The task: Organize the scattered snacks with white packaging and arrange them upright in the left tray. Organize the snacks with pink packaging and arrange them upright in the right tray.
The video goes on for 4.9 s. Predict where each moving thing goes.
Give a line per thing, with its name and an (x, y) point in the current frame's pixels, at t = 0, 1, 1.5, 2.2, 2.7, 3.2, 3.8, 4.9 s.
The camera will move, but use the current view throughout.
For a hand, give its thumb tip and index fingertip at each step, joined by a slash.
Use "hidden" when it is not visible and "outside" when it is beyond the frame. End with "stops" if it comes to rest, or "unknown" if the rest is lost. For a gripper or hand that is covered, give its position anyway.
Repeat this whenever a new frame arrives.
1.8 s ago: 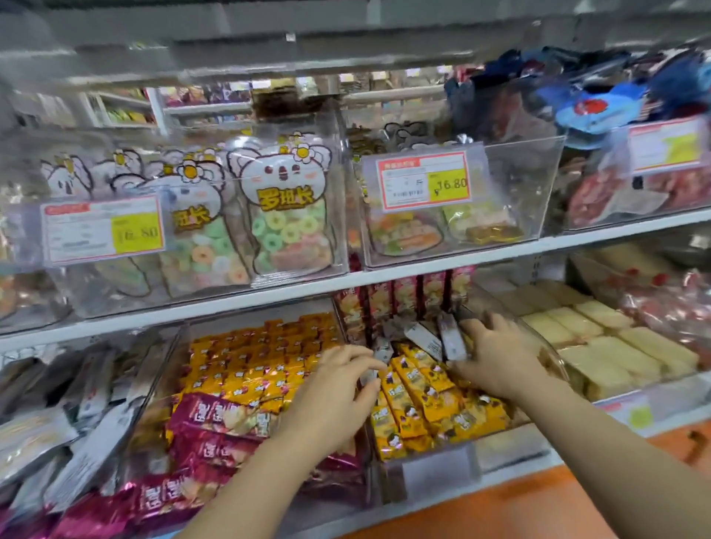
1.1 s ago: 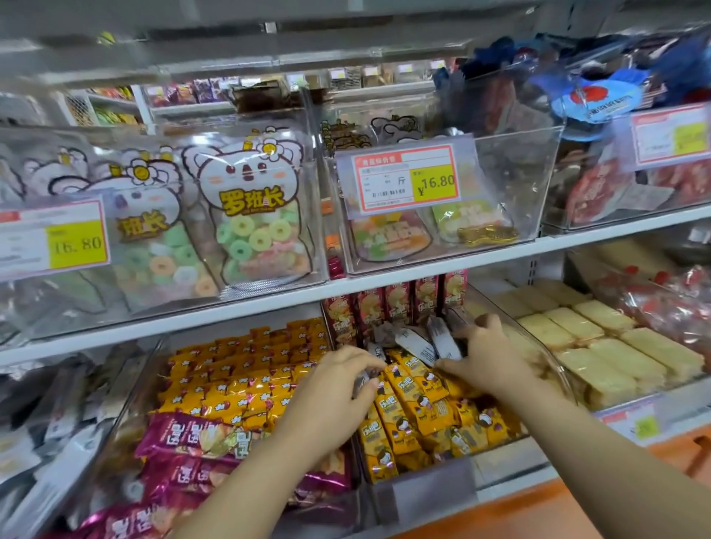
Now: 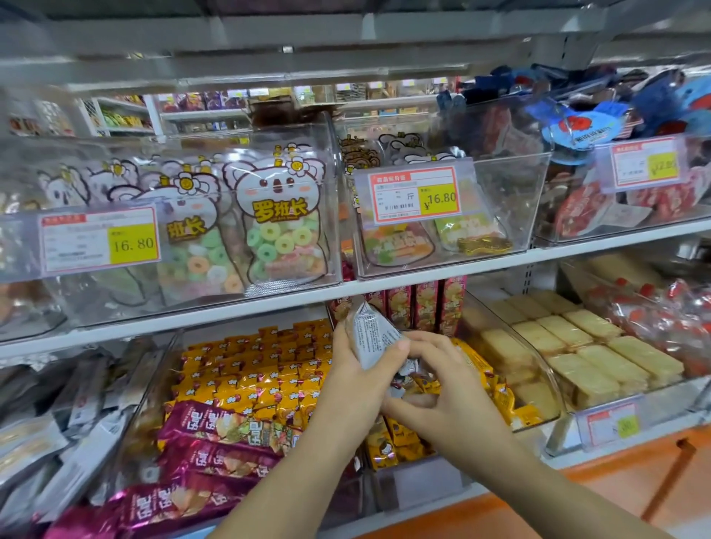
bunch of white snack packets: (375, 337) (306, 353) (294, 356) outside outside outside outside hidden
small bunch of white snack packets: (388, 338) (388, 338) (387, 340) (78, 439) outside (12, 417) outside hidden
bunch of long pink snack packs: (81, 525) (81, 525) (81, 525) (81, 525) (81, 525) (81, 525) outside (12, 463)
left hand: (407, 341)/(373, 308) (332, 379)/(308, 339) (321, 380)/(286, 339) outside outside outside outside outside
right hand: (374, 397)/(378, 348) (390, 355)/(392, 316) (393, 367)/(393, 337) (82, 471)/(62, 389) outside outside/(48, 385) outside (4, 498)/outside

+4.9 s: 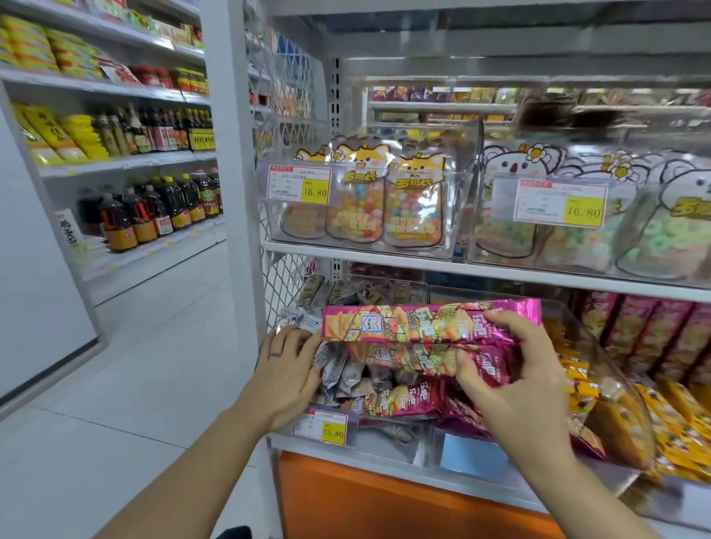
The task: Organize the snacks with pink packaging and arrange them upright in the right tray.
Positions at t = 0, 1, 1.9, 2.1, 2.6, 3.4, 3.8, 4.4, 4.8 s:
bunch of long pink snack packs: (431, 337) (492, 335) (608, 323) (682, 340) outside outside outside stops
long pink snack pack: (398, 400) (428, 399) (519, 359) (670, 404) outside hidden hidden hidden hidden
white snack packet: hidden hidden hidden hidden hidden hidden (665, 377) (620, 382) (630, 379)
left hand: (315, 362)/(315, 336) (436, 410)/(439, 353) (488, 366)/(487, 301) (563, 388)/(617, 320) outside (694, 394)/outside (633, 401)/(629, 383) (605, 378)/(613, 374) (610, 380)/(617, 383)
right hand: (457, 356)/(481, 313) (531, 361)/(582, 320) (699, 368)/outside outside outside outside (695, 381)/(673, 363) (638, 378)/(634, 371) (641, 374)/(640, 357)

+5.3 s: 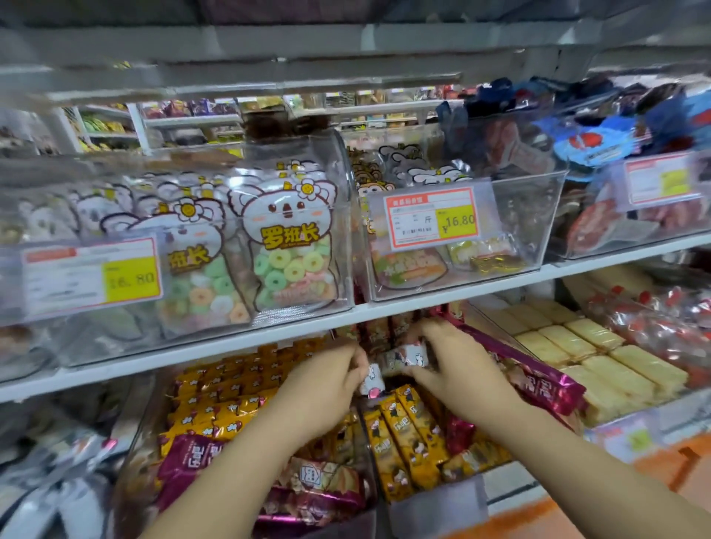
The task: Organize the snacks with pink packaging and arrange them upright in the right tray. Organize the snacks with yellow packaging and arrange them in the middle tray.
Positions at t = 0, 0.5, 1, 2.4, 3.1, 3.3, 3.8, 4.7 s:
white snack packet: (372, 380) (131, 482) outside hidden hidden hidden hidden hidden
white snack packet: (404, 357) (236, 434) outside (64, 438) stops
bunch of yellow snack packets: (402, 436) (402, 436) (402, 436) (402, 436) (388, 429) (386, 421) (309, 381) (245, 360)
bunch of yellow snack packets: hidden hidden hidden hidden (427, 383) (427, 383) (427, 383) (392, 413)
left hand: (366, 361)/(367, 370) (122, 513)/outside outside (293, 472)/(312, 448) (367, 465)/(387, 428) (359, 465)/(380, 429) (269, 447)/(287, 443) (279, 446)/(289, 423)
right hand: (400, 361)/(405, 336) (236, 484)/(241, 458) outside (364, 473)/(354, 451) (388, 484)/(378, 394) (383, 473)/(378, 389) (301, 430)/(282, 346) (389, 424)/(399, 365)

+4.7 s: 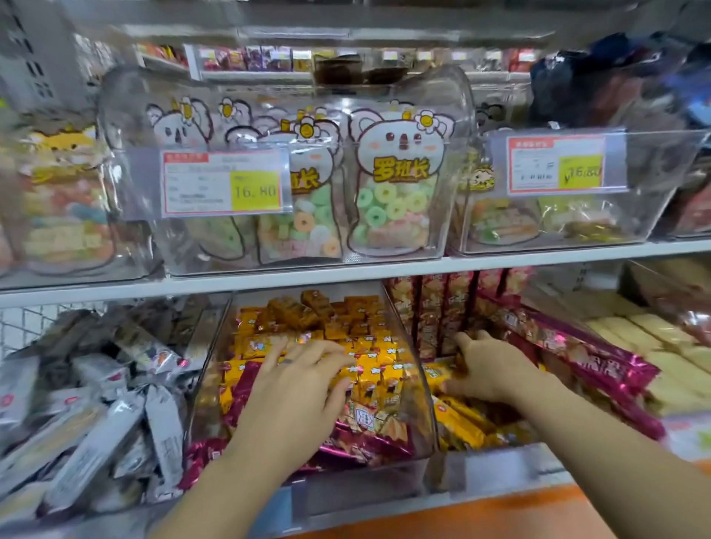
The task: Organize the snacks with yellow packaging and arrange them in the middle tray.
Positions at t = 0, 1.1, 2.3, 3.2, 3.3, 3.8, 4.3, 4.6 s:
bunch of yellow snack packets: (444, 376) (442, 358) (347, 313) (374, 320) stops
yellow snack packet: hidden hidden hidden (509, 427) (502, 428) (489, 425) (492, 401) (484, 402)
left hand: (342, 385)/(352, 366) (348, 387)/(359, 378) (297, 387)/(305, 390) (437, 389)/(444, 364) (436, 391)/(444, 368) (435, 391)/(443, 367) (436, 390)/(443, 362) (439, 382)/(452, 362)
right hand: (439, 385)/(453, 332) (447, 388)/(438, 332) (348, 333)/(319, 292) (514, 424)/(506, 404) (501, 423)/(494, 397) (487, 433)/(480, 388) (514, 451)/(497, 388) (493, 419)/(483, 375)

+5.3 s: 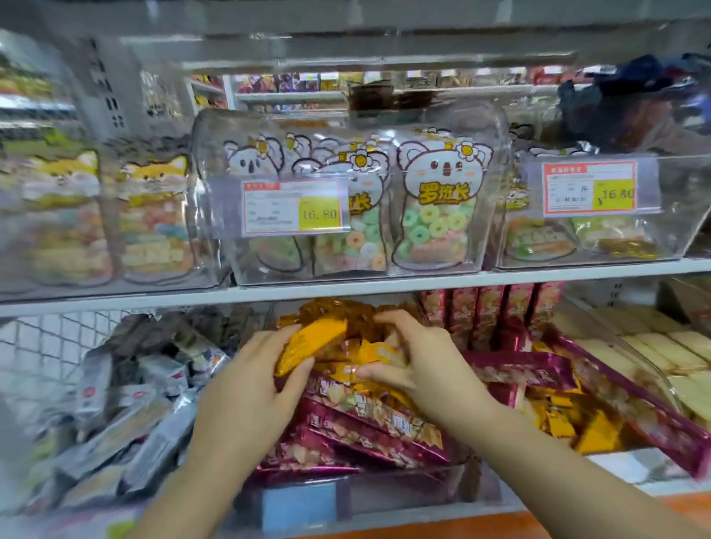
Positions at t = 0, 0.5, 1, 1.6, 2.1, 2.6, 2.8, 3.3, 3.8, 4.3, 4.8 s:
yellow snack packet: (311, 343) (273, 326) (301, 324) (301, 324) (301, 324) (301, 324) (301, 324) (301, 324) (301, 324) (301, 324) hidden
long pink snack pack: (520, 369) (520, 369) (520, 369) (518, 370) (521, 387) (505, 385) (504, 386) (504, 386) (508, 380) (522, 395) (522, 395)
bunch of yellow snack packets: hidden hidden hidden hidden (554, 370) (554, 370) (554, 370) (536, 375) (546, 371) (561, 337) (379, 334)
left hand: (316, 357)/(311, 324) (273, 338)/(272, 323) (288, 334)/(303, 319) (485, 375)/(490, 356) (535, 408)/(535, 397) (507, 391)/(498, 379) (501, 388)/(496, 380) (501, 385)/(501, 382) (504, 382)/(505, 375) (553, 391)/(539, 321) (351, 357)/(353, 322)
right hand: (352, 372)/(366, 312) (314, 340)/(306, 314) (355, 350)/(334, 317) (542, 388)/(525, 350) (591, 397)/(571, 371) (546, 410)/(520, 363) (545, 437)/(517, 360) (529, 416)/(512, 359) (549, 412)/(528, 374) (575, 386)/(570, 339) (392, 360)/(400, 329)

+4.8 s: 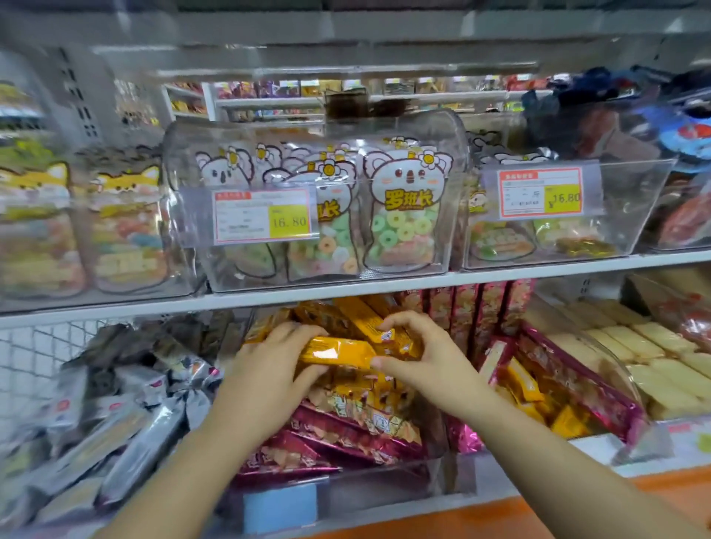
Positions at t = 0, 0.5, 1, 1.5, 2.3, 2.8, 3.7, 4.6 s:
bunch of long pink snack packs: (580, 380) (580, 380) (545, 344) (585, 361) (607, 337) (609, 336) (532, 392) hidden
bunch of yellow snack packets: (358, 336) (350, 367) (336, 371) (336, 371) (336, 371) (336, 371) (336, 371) hidden
bunch of yellow snack packets: (528, 395) (528, 395) (528, 395) (528, 395) (529, 375) (531, 376) (492, 360) (309, 342)
left hand: (329, 359)/(331, 324) (295, 349)/(298, 328) (452, 369)/(459, 349) (547, 380)/(546, 371) (582, 408)/(537, 350) (560, 408)/(547, 380) (520, 350)/(509, 308) (328, 352)/(314, 322)
right hand: (369, 360)/(375, 330) (369, 372)/(352, 347) (530, 373)/(523, 357) (635, 381)/(626, 371) (650, 369)/(662, 359) (645, 367)/(663, 357) (557, 382)/(569, 387) (377, 353)/(381, 322)

